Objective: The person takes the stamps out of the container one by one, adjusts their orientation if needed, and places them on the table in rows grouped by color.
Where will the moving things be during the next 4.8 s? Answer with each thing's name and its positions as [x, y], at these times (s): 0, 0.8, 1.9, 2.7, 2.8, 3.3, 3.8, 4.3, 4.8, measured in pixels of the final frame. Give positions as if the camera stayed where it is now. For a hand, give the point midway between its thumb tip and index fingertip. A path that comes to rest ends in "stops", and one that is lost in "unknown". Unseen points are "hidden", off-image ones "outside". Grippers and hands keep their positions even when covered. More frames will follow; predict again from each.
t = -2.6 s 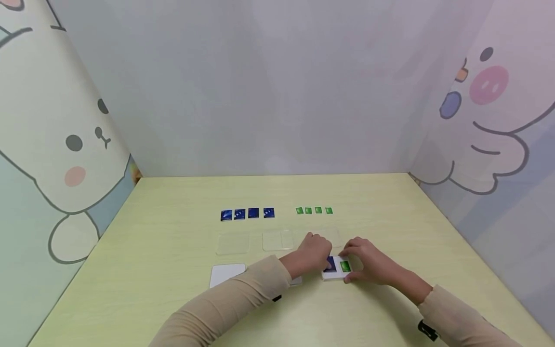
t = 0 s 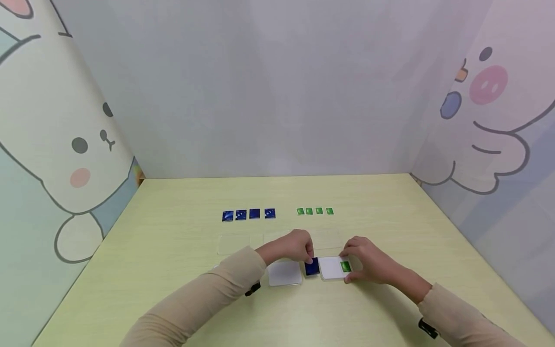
dark blue stamp: [311, 267] [296, 261] [266, 257] [241, 253] [239, 253] [229, 248] [220, 243] [213, 238] [210, 231]
left hand: [312, 266] [295, 260] [263, 256] [238, 251] [235, 251] [224, 246] [216, 242] [209, 236] [206, 229]

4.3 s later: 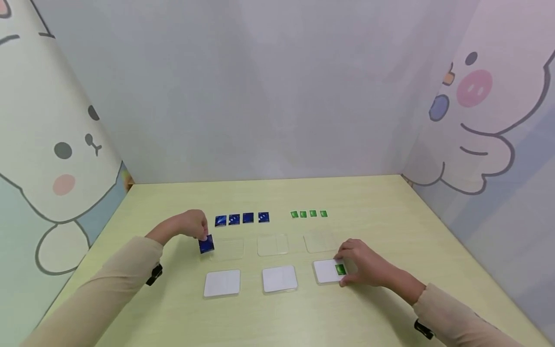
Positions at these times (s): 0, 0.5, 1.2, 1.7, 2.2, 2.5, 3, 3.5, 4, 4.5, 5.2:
dark blue stamp: [206, 244] [203, 236] [202, 230] [203, 226] [205, 222] stops
left hand: [202, 242] [199, 235] [199, 227] [199, 221] [202, 219] [203, 219] [202, 218] [203, 217] [207, 214] [226, 213] [250, 216]

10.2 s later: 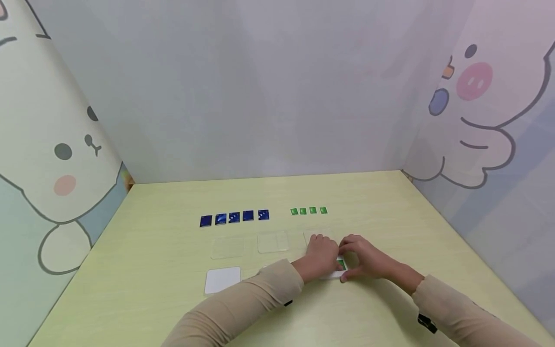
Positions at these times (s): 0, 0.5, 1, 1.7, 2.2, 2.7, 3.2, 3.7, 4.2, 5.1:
small green stamp: [342, 264] [342, 263] [340, 262] [334, 260] [328, 261] [321, 259] [316, 250] [308, 247] [301, 240] [289, 234]
left hand: [341, 267] [340, 266] [339, 265] [332, 263] [326, 259] [322, 259] [317, 250] [309, 246] [302, 239] [289, 232]

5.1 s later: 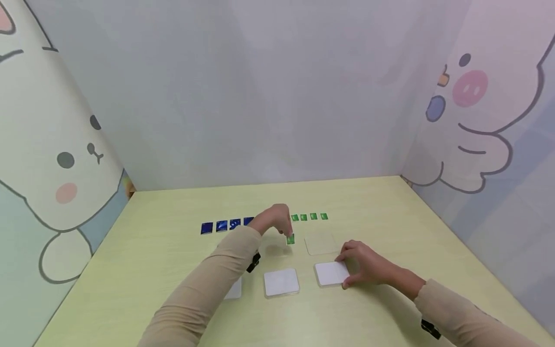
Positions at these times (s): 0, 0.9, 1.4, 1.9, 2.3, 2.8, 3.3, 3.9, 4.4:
small green stamp: [290, 239] [287, 233] [285, 230] [285, 227] [286, 224] [284, 222] stops
left hand: [291, 238] [287, 231] [284, 226] [284, 224] [284, 219] [283, 216] [283, 216] [281, 216] [278, 220]

